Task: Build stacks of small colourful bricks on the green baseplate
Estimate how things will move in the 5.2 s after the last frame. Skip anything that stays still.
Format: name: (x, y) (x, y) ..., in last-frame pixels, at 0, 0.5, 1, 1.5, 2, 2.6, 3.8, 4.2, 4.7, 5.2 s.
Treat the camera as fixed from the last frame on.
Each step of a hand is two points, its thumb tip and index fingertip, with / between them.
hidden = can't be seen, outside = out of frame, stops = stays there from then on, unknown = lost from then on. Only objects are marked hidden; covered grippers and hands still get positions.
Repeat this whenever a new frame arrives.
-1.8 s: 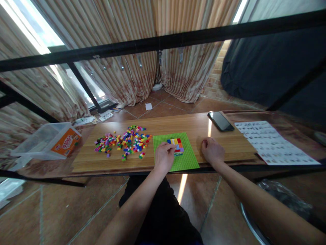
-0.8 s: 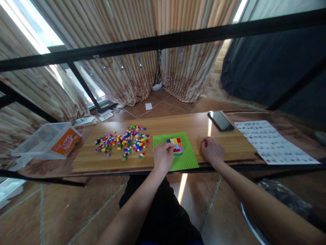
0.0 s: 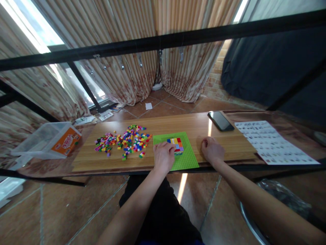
left hand: (174, 148)/(177, 149) (174, 147)/(177, 148) (175, 150)/(177, 150) (174, 149)/(177, 150) (174, 148)/(176, 150) (175, 149)/(177, 150) (173, 147)/(175, 150) (174, 147)/(174, 149) (174, 150)/(176, 150) (172, 156)/(173, 146)

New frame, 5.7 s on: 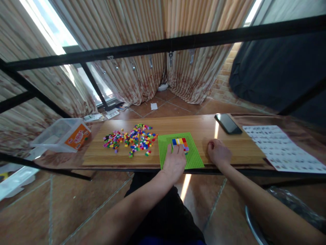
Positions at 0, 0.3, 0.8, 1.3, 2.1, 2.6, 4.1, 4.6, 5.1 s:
left hand: (181, 156)/(184, 151) (164, 175)/(165, 160) (132, 217)/(137, 207) (137, 224)/(143, 212) outside unknown
right hand: (211, 144)/(210, 145) (211, 144)/(210, 145) (206, 154)/(206, 151) (182, 170)/(181, 165) (183, 169)/(183, 164) (180, 164)/(185, 162) (158, 140)/(155, 136) (155, 138)/(151, 137) unknown

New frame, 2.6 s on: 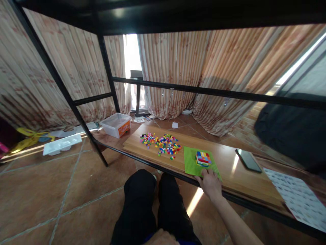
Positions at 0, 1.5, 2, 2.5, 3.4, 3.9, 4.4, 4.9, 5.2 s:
blue-purple brick: hidden hidden hidden hidden (190, 139) (191, 140) (192, 141) (188, 138) (182, 135)
right hand: (198, 176)/(203, 176) (182, 151)/(180, 147) (180, 148)/(176, 147) unknown

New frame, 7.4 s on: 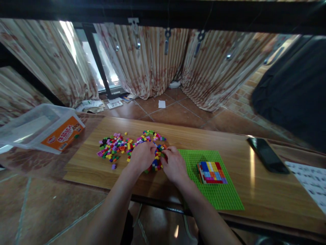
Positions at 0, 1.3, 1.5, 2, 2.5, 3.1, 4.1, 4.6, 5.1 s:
left hand: (153, 148)/(155, 156) (167, 151)/(170, 154) (165, 148)/(166, 151) (160, 155)/(163, 155) (160, 139)/(162, 136) (164, 152)/(168, 150) (163, 153)/(167, 150) (167, 153)/(169, 151) (160, 151)/(162, 150)
right hand: (162, 157)/(160, 154) (174, 147)/(173, 149) (172, 148)/(171, 150) (166, 158)/(163, 156) (169, 156)/(165, 156) (173, 145)/(168, 153) (167, 151)/(164, 154) (167, 151)/(165, 153) (170, 151)/(169, 151)

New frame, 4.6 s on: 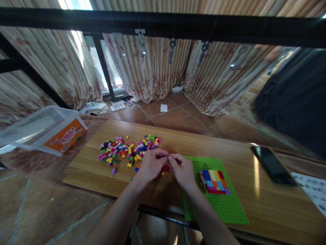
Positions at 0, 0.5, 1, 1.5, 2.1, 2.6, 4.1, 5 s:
green baseplate with brick stack: (212, 187) (212, 187) (212, 187) (212, 187) (212, 187) (212, 187) (205, 175) (205, 177)
lime green brick: hidden hidden hidden hidden (169, 149) (199, 158) (201, 159) (200, 161)
left hand: (169, 159)/(171, 157) (161, 157)/(163, 155) (153, 144)/(156, 141) (154, 142)/(157, 139) (172, 152)/(173, 148) (200, 166)/(199, 160) (193, 184)/(200, 160) (176, 158)/(179, 146)
right hand: (169, 157)/(166, 159) (172, 157)/(170, 157) (170, 160)/(167, 160) (171, 160)/(166, 159) (177, 158)/(175, 152) (205, 164)/(202, 156) (208, 162)/(201, 161) (212, 163)/(206, 159)

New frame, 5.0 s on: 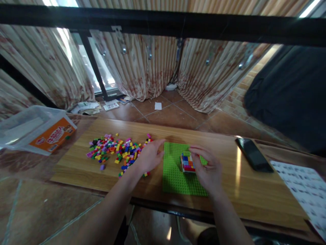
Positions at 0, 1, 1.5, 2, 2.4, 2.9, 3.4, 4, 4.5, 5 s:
pink brick: (149, 136) (149, 136) (149, 136) (154, 139) (160, 142) (168, 147) (200, 152) (193, 154) hidden hidden
left hand: (163, 153)/(166, 142) (162, 152)/(163, 155) (162, 151)/(164, 151) (150, 140)/(153, 134) (148, 139)/(151, 140) (175, 153)/(173, 150) (179, 155)/(180, 153) (182, 158)/(185, 153) stops
right hand: (193, 154)/(188, 152) (174, 153)/(171, 148) (170, 155)/(168, 153) (157, 164)/(154, 161) (159, 162)/(155, 160) (173, 156)/(170, 149) (200, 152)/(198, 151) (196, 154)/(191, 152) (194, 154)/(189, 153) (194, 156)/(190, 154)

